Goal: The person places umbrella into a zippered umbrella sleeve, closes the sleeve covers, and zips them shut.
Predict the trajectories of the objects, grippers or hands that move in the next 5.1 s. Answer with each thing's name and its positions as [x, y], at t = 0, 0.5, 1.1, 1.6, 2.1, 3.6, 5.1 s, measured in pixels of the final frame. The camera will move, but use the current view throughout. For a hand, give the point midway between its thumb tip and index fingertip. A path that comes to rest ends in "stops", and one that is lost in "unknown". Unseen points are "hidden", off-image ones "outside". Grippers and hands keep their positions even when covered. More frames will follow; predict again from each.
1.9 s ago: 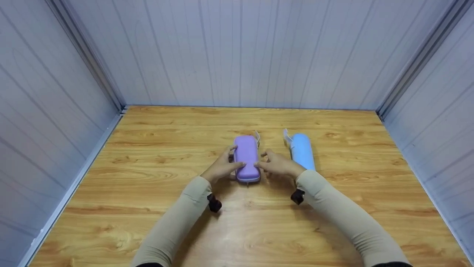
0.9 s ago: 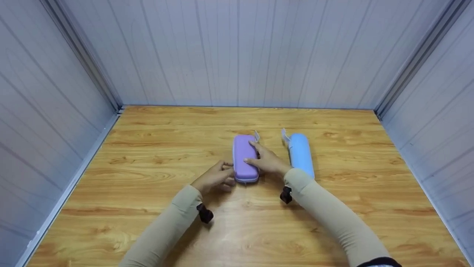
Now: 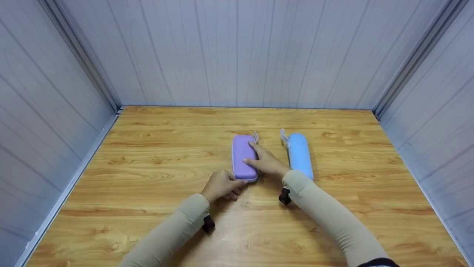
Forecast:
left hand: [242, 184] [241, 185] [237, 184] [235, 183] [232, 183] [227, 167] [228, 143]

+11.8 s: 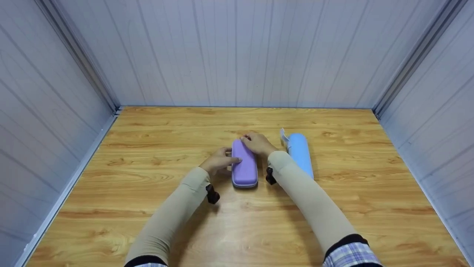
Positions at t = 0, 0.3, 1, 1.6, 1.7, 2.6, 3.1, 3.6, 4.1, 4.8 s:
right hand: [239, 136] [234, 136] [232, 138] [232, 136] [233, 136] [243, 133] [245, 134] [247, 136] [249, 135] [255, 139]

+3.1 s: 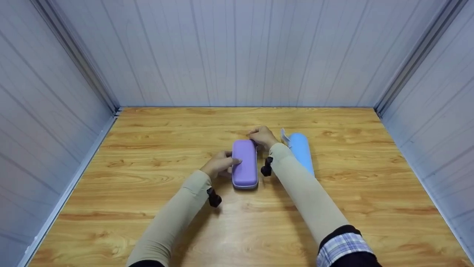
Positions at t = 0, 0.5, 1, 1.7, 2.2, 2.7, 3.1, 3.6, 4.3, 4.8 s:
right hand: [245, 135] [247, 137] [249, 135] [255, 139] [257, 143] [260, 148] [256, 148] [254, 142] [257, 150] [266, 153]

